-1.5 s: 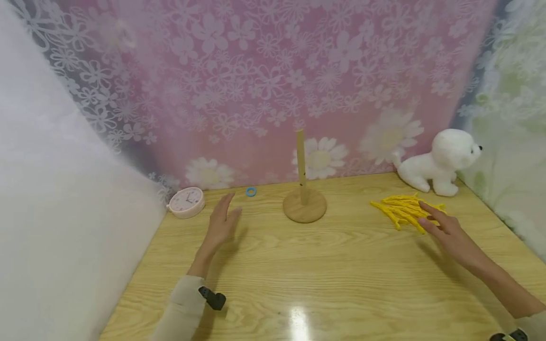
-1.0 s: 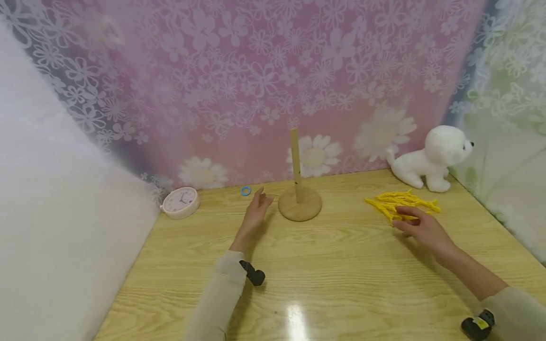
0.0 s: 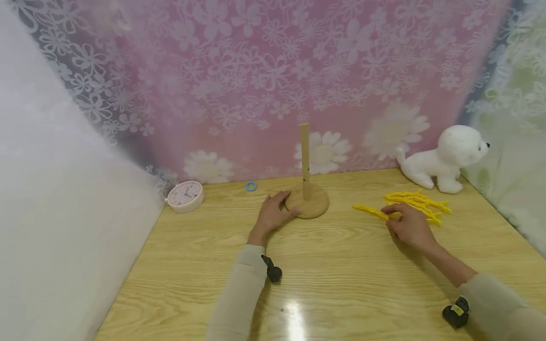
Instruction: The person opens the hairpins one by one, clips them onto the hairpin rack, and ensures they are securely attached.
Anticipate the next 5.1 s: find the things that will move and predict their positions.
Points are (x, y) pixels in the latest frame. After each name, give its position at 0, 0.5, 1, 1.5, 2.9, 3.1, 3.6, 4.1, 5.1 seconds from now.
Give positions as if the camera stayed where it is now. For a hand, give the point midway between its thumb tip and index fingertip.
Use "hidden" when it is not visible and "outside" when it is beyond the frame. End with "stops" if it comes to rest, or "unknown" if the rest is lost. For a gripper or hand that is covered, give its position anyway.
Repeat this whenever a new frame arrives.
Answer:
yellow branch-shaped hairpin: (375, 212) (370, 212) (366, 213) (359, 207) (314, 193) (311, 194) stops
right hand: (390, 216) (387, 216) (385, 211) (377, 205) (333, 191) (329, 192) stops

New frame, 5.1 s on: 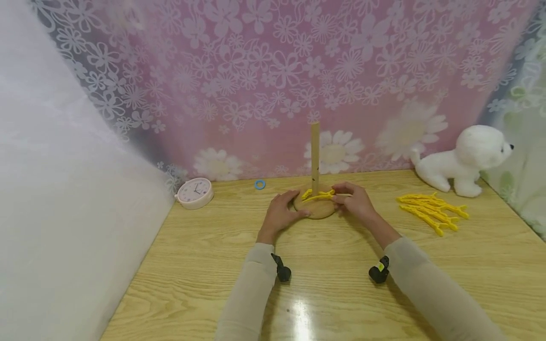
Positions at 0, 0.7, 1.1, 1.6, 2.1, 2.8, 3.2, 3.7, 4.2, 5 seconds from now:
yellow branch-shaped hairpin: (425, 217) (425, 217) (425, 217) (425, 217) (423, 216) (407, 219) (405, 218) (393, 211) (368, 196) (331, 188)
right hand: (338, 192) (378, 193) (404, 202) (429, 213) (439, 223) (424, 224) (424, 223) (413, 211) (388, 197) (351, 188)

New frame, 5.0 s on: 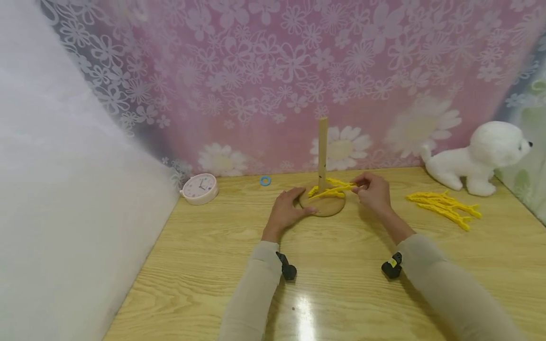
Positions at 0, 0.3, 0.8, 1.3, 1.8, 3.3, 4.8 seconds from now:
yellow branch-shaped hairpin: (338, 186) (328, 187) stops
right hand: (359, 186) (352, 186) (346, 185) (344, 184) (352, 182) (464, 209) (467, 220)

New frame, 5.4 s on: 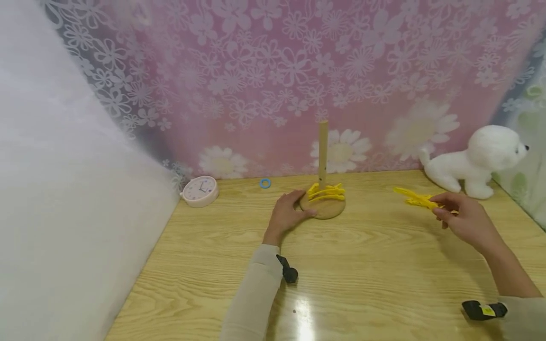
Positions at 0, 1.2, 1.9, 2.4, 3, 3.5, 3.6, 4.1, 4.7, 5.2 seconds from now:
yellow branch-shaped hairpin: (420, 197) (344, 185) (327, 182) stops
right hand: (435, 205) (359, 188) (342, 184) (341, 183) (340, 183) (358, 181) (367, 183) (419, 200) (460, 209) (451, 212)

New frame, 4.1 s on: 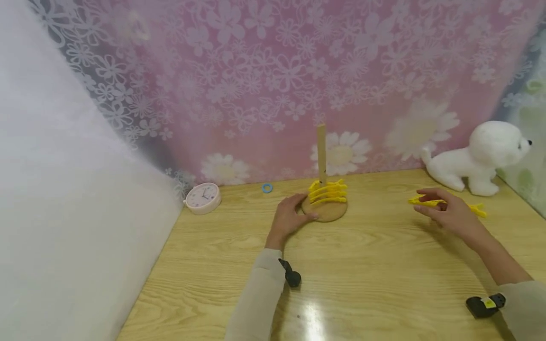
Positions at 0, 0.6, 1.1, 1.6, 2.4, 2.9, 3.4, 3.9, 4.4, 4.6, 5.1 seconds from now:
yellow branch-shaped hairpin: (439, 206) (439, 206) (436, 207) (430, 211) (422, 212) (407, 196) (370, 181) (341, 178) (328, 179) stops
right hand: (420, 200) (463, 208) (454, 210) (452, 213) (439, 209) (424, 194) (390, 181) (362, 177) (348, 178) stops

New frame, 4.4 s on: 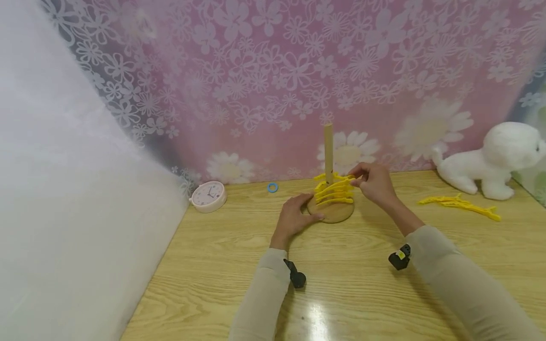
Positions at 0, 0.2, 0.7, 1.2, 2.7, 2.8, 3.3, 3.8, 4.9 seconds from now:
yellow branch-shaped hairpin: (475, 208) (475, 208) (475, 208) (475, 208) (475, 208) (475, 208) (475, 208) (472, 208) (438, 201)
right hand: (356, 179) (356, 179) (352, 178) (352, 180) (435, 199) (442, 202) (487, 202) (491, 210) (460, 200)

